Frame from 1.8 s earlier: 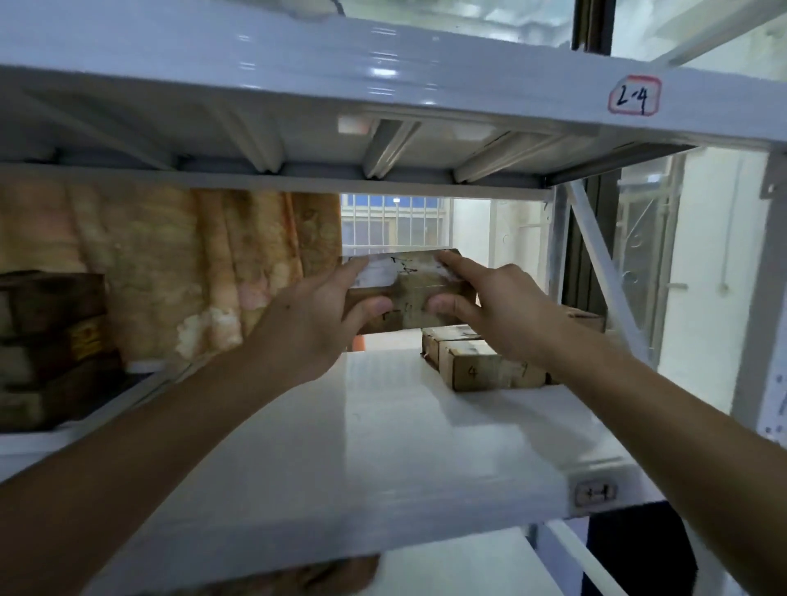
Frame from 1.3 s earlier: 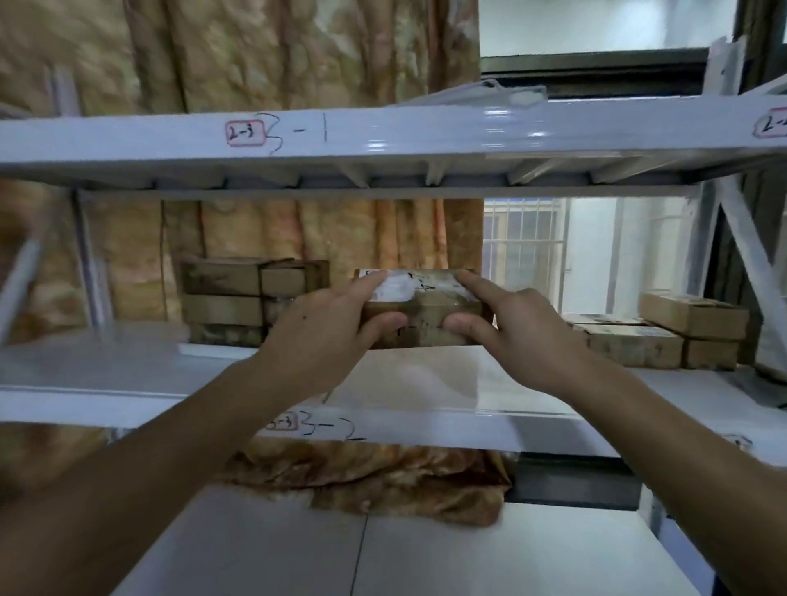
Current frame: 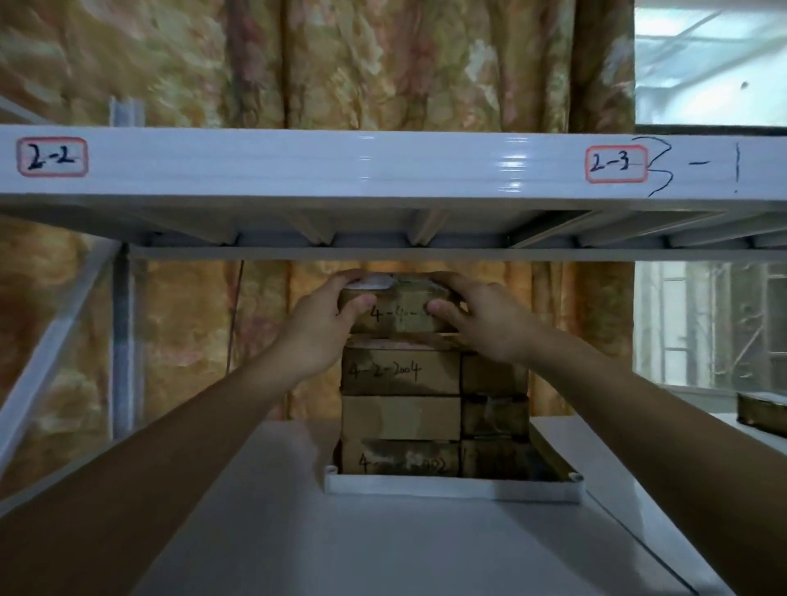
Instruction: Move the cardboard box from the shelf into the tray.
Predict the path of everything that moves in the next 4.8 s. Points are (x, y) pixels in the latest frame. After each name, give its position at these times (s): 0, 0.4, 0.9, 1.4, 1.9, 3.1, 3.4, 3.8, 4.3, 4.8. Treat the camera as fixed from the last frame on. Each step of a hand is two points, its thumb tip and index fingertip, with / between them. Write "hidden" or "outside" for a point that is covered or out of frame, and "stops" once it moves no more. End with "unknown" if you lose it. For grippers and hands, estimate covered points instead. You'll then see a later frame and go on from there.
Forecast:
left hand: (368, 291)/(364, 270) (375, 289)/(373, 276) (379, 300)/(374, 289) (404, 319)/(403, 290) (718, 470)/(696, 415) outside outside outside outside outside
right hand: (430, 298)/(429, 275) (426, 295)/(425, 281) (424, 311)/(430, 295) (469, 321)/(464, 283) (767, 490)/(711, 420) outside outside outside outside outside

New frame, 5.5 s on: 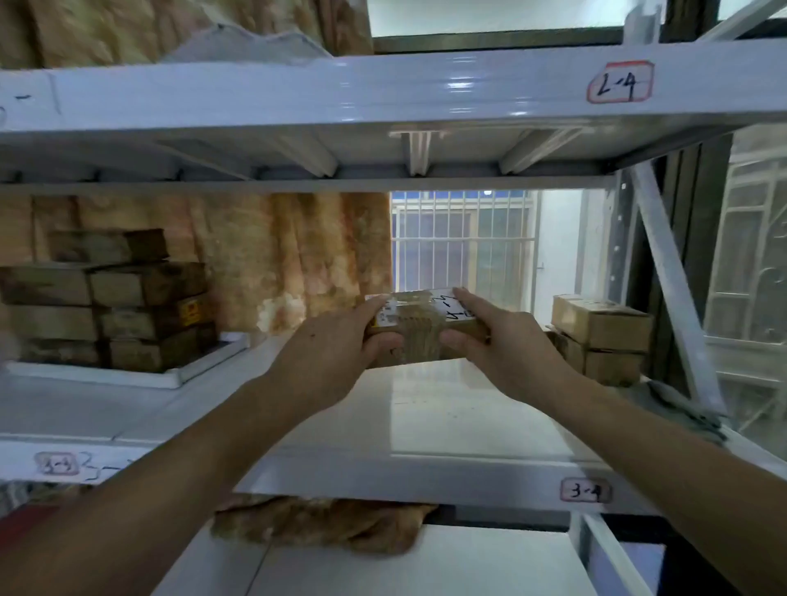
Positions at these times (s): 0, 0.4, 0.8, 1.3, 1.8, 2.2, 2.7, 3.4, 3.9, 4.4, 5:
taped cardboard box marked 4-009: (424, 326) (133, 314) (18, 285) (35, 239) (88, 246) (101, 247) (94, 246) (63, 246) stops
left hand: (400, 330)/(393, 290) (20, 328)/(31, 255) outside outside outside/(9, 213) (10, 242)/(16, 211) (4, 247)/(12, 215) (14, 300)/(57, 263) (271, 435)/(323, 384) (496, 336)/(511, 314) (582, 295)/(573, 285)
right hand: (444, 332)/(453, 286) (120, 329)/(167, 263) outside/(25, 233) (9, 238)/(32, 202) (47, 234)/(83, 216) (60, 243)/(92, 218) (43, 247)/(71, 213) (37, 301)/(62, 259) (336, 465)/(361, 403) (574, 378)/(584, 366) (576, 317)/(602, 315)

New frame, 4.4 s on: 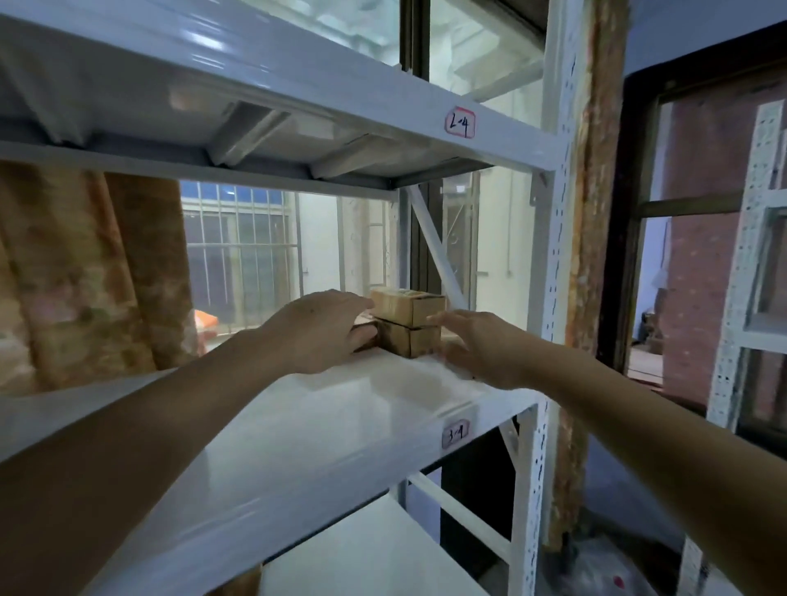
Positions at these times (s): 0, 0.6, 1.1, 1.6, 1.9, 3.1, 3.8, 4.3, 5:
tan cardboard box with yellow-white label: (407, 306) (398, 310) (380, 315) (381, 318) (378, 315) outside outside outside outside
left hand: (373, 326)/(374, 305) (400, 286)/(385, 279) (384, 294)/(368, 290) (388, 310)/(370, 297) (387, 310)/(367, 294) unknown
right hand: (441, 346)/(438, 337) (403, 304)/(414, 300) (407, 314)/(402, 287) (405, 319)/(406, 303) (407, 316)/(404, 294) outside outside outside outside

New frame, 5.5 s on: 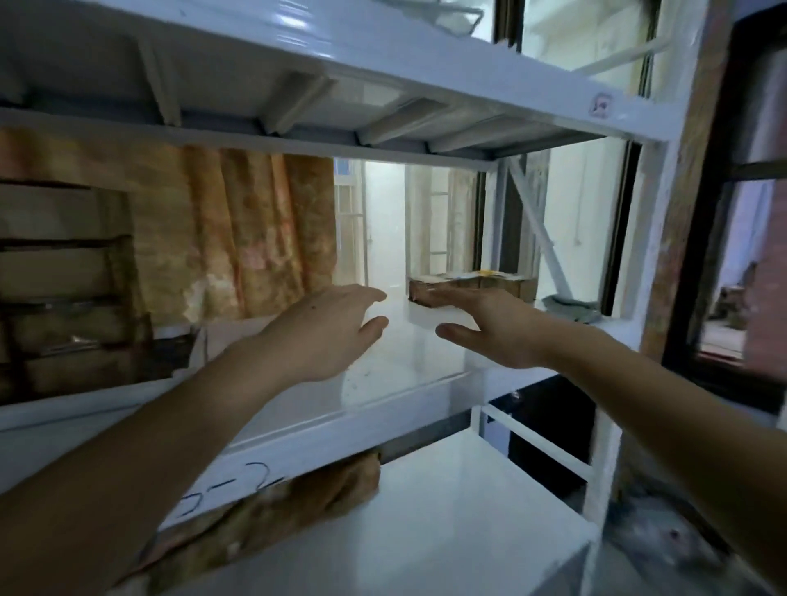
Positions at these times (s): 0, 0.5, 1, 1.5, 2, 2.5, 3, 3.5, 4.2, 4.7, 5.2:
dark cardboard box with white label: (440, 285) (440, 285) (440, 285) (439, 290) (445, 281) (453, 251) (501, 253) (477, 302) outside outside outside
left hand: (388, 315)/(388, 287) (493, 318)/(483, 297) (451, 270)/(440, 261) (437, 294)/(426, 285) (443, 285)/(433, 271) (460, 252)/(450, 233) (509, 248)/(490, 218) (494, 294)/(449, 262) unknown
right hand: (435, 327)/(424, 288) (513, 328)/(496, 300) (481, 284)/(467, 259) (469, 286)/(461, 275) (477, 271)/(463, 257) (480, 255)/(473, 231) (538, 249)/(525, 227) (538, 292)/(510, 251) outside outside outside

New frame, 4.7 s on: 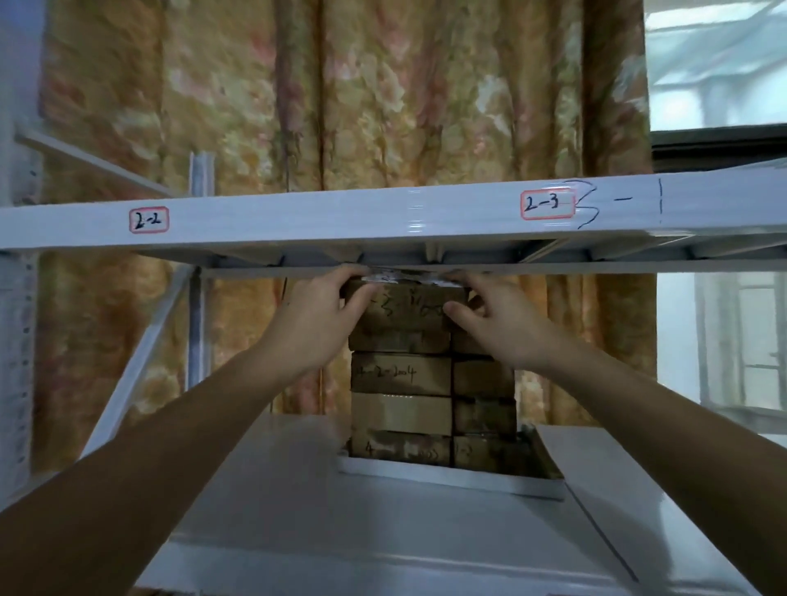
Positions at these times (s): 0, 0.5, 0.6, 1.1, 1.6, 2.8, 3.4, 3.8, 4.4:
left hand: (374, 282)/(372, 269) (370, 273)/(377, 263) (370, 274)/(379, 264) (378, 284)/(386, 273) (382, 278)/(380, 266) outside outside outside outside
right hand: (447, 300)/(445, 271) (433, 283)/(432, 268) (433, 280)/(432, 265) (435, 290)/(435, 278) (438, 291)/(442, 273) outside outside outside outside

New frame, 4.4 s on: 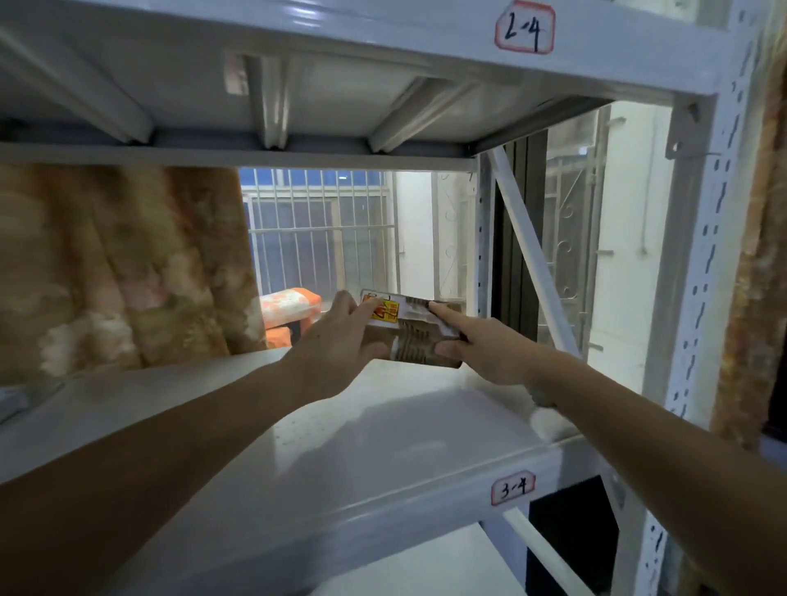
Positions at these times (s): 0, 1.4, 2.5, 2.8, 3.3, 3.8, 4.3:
taped cardboard box with yellow sticker: (411, 329) hidden outside outside outside stops

